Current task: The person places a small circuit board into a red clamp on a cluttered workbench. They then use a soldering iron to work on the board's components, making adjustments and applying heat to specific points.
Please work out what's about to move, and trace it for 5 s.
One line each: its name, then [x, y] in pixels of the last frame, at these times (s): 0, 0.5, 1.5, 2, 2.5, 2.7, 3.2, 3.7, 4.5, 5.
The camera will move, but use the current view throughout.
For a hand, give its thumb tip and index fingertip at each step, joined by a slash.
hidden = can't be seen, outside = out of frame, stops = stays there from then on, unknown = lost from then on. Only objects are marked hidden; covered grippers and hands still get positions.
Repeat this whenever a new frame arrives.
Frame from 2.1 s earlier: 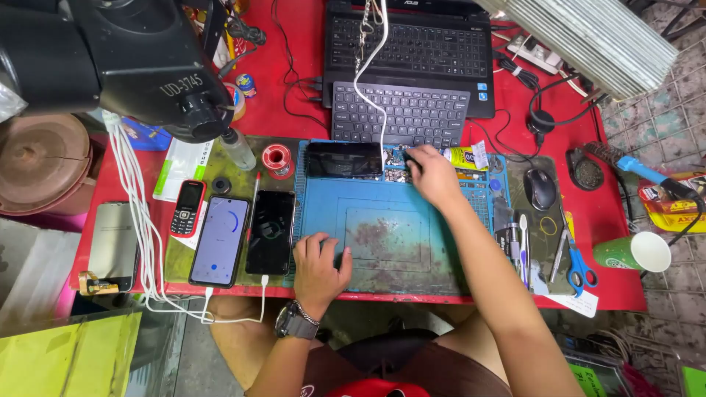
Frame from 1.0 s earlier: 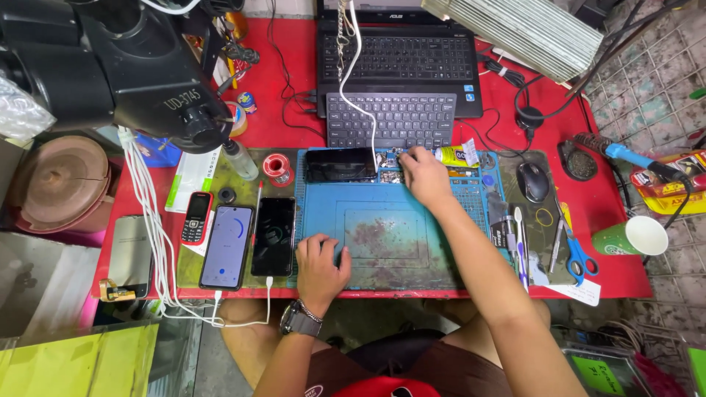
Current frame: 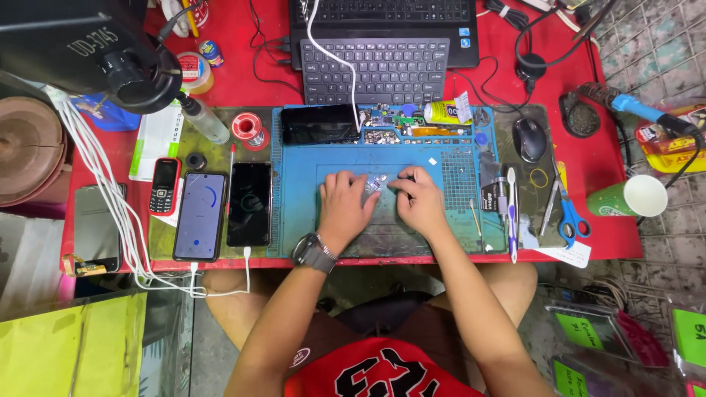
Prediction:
small blue circuit board: [376, 183] [376, 187] [411, 173] [477, 204] [481, 217] [479, 217] [475, 217] [385, 193] stops
left hand: [378, 197]/[364, 181] [363, 205]/[366, 188] [422, 306]/[423, 285] [399, 197]/[390, 172] [439, 287]/[451, 259] [433, 242]/[427, 190] [402, 278]/[406, 242] [377, 247]/[371, 227] [356, 289]/[346, 239] [366, 231]/[361, 193]
right hand: [405, 189]/[389, 187] [404, 187]/[387, 183] [425, 182]/[419, 181] [486, 206]/[479, 206] [493, 222]/[487, 221] [499, 224]/[492, 224] [483, 222]/[478, 221] [398, 201]/[397, 196] [380, 251]/[376, 218] [531, 180]/[509, 134]

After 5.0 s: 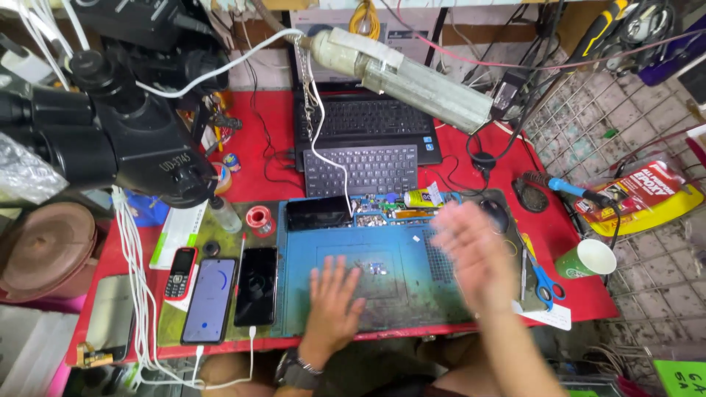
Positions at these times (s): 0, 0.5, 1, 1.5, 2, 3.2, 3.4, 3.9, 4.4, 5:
red and black clamp: hidden outside outside outside [582, 30] [348, 296] [349, 287] stops
green rectangular plate: hidden outside outside outside outside [357, 277] [442, 229] hidden hidden hidden
left hand: [362, 298]/[356, 265] [348, 306]/[336, 283] [347, 305]/[336, 288] [346, 304]/[337, 290] [344, 304]/[336, 287] [332, 297]/[326, 287] [333, 298]/[328, 288] [335, 298]/[329, 288] [340, 300]/[328, 286] [351, 301]/[326, 285]
right hand: [480, 238]/[461, 208] outside outside outside [594, 64]/[645, 5] [391, 315]/[378, 300] [482, 281]/[476, 260] outside unknown

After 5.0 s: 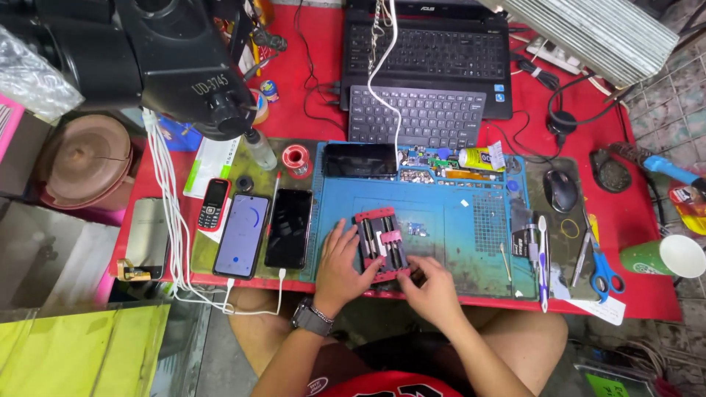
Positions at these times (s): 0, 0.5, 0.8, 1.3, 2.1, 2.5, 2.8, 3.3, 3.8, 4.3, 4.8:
small blue circuit board: [417, 229] [417, 229] [417, 229] [417, 229] [411, 249] stops
left hand: [384, 261]/[359, 240] [390, 295]/[364, 235] [389, 283]/[363, 237] [392, 279]/[364, 236] [392, 277]/[364, 237] [386, 286]/[362, 248] [379, 283]/[363, 249] [373, 282]/[364, 249] [377, 286]/[364, 248] [388, 286]/[364, 246] [382, 282]/[363, 246]
right hand: [400, 279]/[406, 261] [404, 276]/[402, 265] [405, 276]/[404, 265] [419, 256]/[416, 249] stops

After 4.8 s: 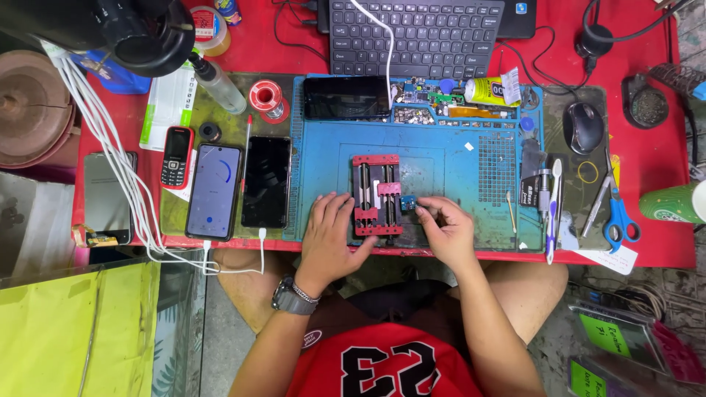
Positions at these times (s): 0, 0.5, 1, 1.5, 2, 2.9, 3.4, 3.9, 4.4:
small blue circuit board: [407, 203] [408, 202] [408, 202] [408, 201] [408, 202] [398, 208] [395, 207] stops
right hand: [420, 208]/[419, 201] [420, 209]/[420, 199] [420, 209]/[419, 200] [420, 209]/[419, 199] [419, 208]/[419, 199] [414, 212]/[406, 201] [411, 212]/[405, 202] [410, 213]/[406, 208] [410, 214]/[407, 210]

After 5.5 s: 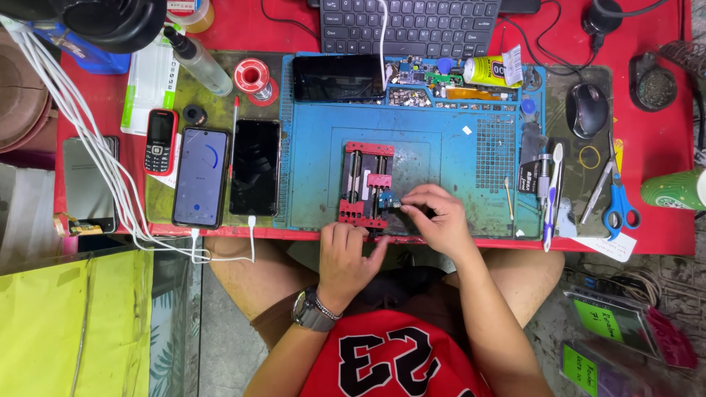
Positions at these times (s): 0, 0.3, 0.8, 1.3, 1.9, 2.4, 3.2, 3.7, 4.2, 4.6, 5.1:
left hand: [385, 237]/[365, 236] [380, 238]/[359, 219] [382, 237]/[360, 212] [387, 239]/[360, 210] [381, 235]/[358, 211] [385, 238]/[360, 211] [389, 241]/[362, 212] [376, 238]/[375, 219] [377, 237]/[381, 217] [379, 237]/[360, 211] [373, 234]/[353, 210]

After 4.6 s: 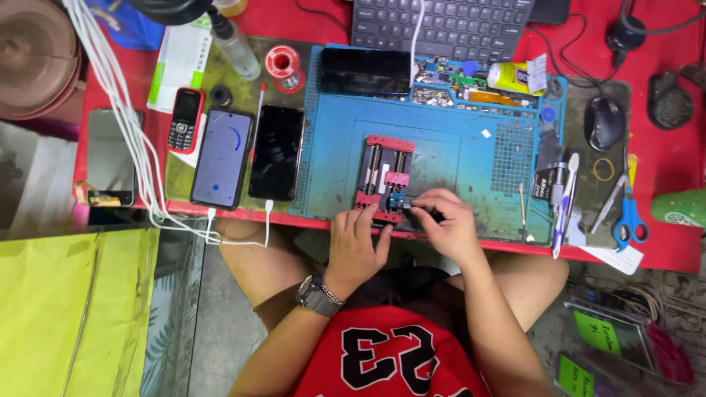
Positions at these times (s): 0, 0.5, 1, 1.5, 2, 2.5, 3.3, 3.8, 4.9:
left hand: [393, 230]/[377, 203] [387, 227]/[370, 201] [381, 223]/[370, 199] [395, 229]/[372, 200] [386, 228]/[368, 200] [404, 234]/[376, 199] [400, 229]/[372, 199] [393, 226]/[369, 198] [391, 225]/[370, 198]

